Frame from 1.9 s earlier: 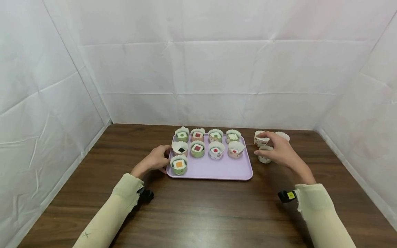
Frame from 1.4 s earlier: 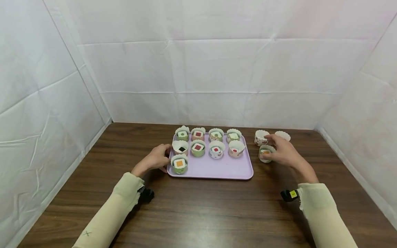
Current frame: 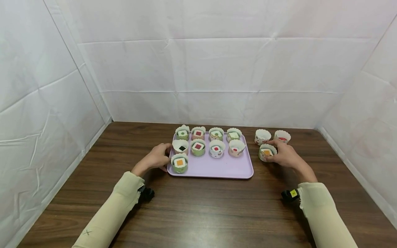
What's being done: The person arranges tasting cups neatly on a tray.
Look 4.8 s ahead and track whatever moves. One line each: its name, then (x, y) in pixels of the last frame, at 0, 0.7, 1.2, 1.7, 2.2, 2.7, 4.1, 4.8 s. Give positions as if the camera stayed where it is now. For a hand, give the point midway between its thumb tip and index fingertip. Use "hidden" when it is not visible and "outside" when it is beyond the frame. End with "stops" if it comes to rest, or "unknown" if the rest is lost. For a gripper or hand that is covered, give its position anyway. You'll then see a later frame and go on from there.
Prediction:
paper cup with orange-centered sushi piece: (267, 153) (268, 152) (267, 148) (261, 147) (255, 147) (245, 149) (206, 156) (200, 162)
right hand: (265, 149) (266, 148) (265, 145) (258, 144) (252, 145) (242, 146) (205, 154) (200, 159)

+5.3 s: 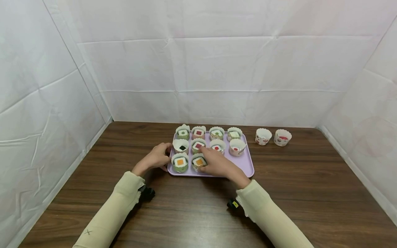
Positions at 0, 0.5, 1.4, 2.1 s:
right hand: (200, 160) (199, 159) (200, 157) (208, 149)

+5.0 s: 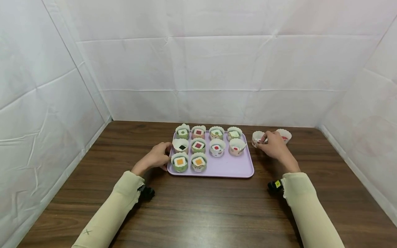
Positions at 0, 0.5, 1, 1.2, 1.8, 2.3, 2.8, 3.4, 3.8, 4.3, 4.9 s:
white floral paper cup with red-centered sushi piece: (259, 139) (263, 143) (263, 143) (263, 143) (263, 143) (265, 140) (265, 143) (254, 149) (244, 153) (233, 157) (223, 161)
right hand: (259, 143) (260, 145) (260, 138) (260, 137) (261, 139) (263, 136) (262, 139) (251, 147) (241, 151) (231, 155) (220, 156)

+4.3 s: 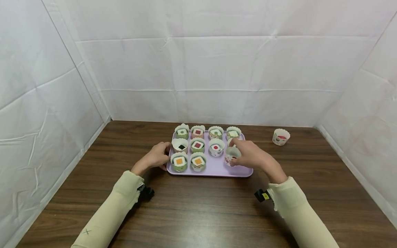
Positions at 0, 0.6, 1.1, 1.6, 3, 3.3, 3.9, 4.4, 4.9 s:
white floral paper cup with red-centered sushi piece: (233, 156) (222, 161) (219, 161) stops
right hand: (231, 154) (219, 156) (216, 156) (216, 156) (243, 135) (258, 134) (275, 124) (276, 129) (277, 132)

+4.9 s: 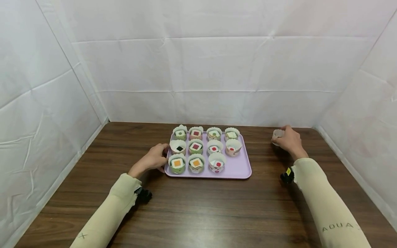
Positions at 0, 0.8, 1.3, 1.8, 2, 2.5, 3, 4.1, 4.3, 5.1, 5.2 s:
white floral paper cup with red-topped sushi piece: (279, 138) (279, 139) (275, 141) (268, 146) (264, 148) (256, 151) (244, 156) (238, 162) stops
right hand: (276, 133) (277, 133) (272, 136) (265, 142) (261, 144) (253, 147) (241, 151) (240, 152) (243, 147) stops

